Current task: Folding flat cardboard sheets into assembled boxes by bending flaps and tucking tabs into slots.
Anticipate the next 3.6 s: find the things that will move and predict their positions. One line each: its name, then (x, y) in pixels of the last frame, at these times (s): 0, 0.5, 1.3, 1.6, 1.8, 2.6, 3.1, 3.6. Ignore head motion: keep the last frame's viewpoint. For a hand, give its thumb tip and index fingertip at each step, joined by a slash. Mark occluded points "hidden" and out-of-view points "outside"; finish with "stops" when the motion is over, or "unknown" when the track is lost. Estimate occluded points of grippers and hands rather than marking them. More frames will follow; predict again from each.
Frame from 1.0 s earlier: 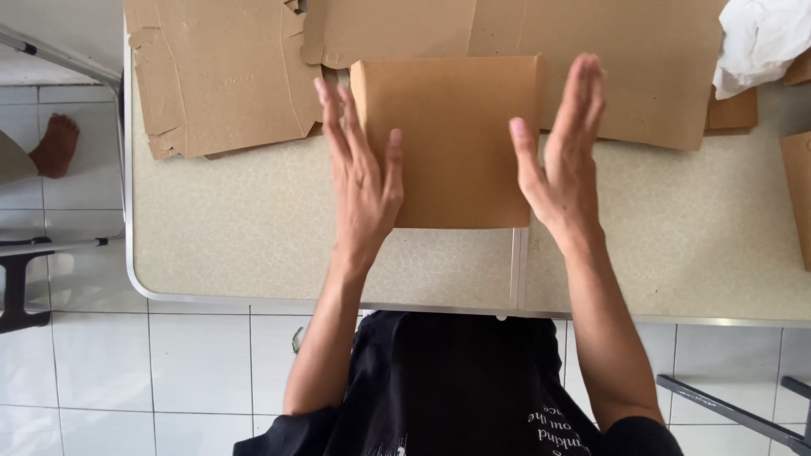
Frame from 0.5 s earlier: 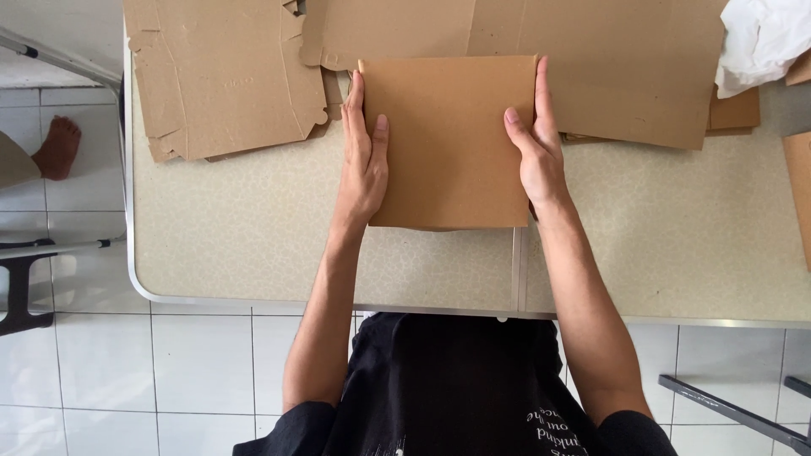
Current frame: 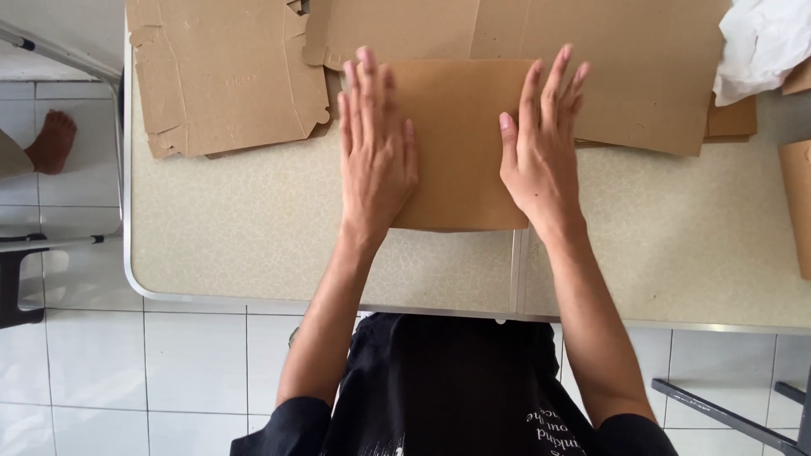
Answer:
left hand: (404, 120)/(385, 66) (417, 62)/(416, 70) (426, 57)/(424, 68) (442, 55)/(436, 51) (435, 56)/(443, 61) (417, 253)/(409, 175) (415, 220)/(420, 192) (378, 176)/(340, 141)
right hand: (507, 112)/(538, 62) (473, 66)/(480, 71) (467, 57)/(473, 62) (462, 55)/(469, 56) (446, 62)/(448, 57) (496, 248)/(503, 191) (490, 222)/(491, 193) (520, 206)/(518, 184)

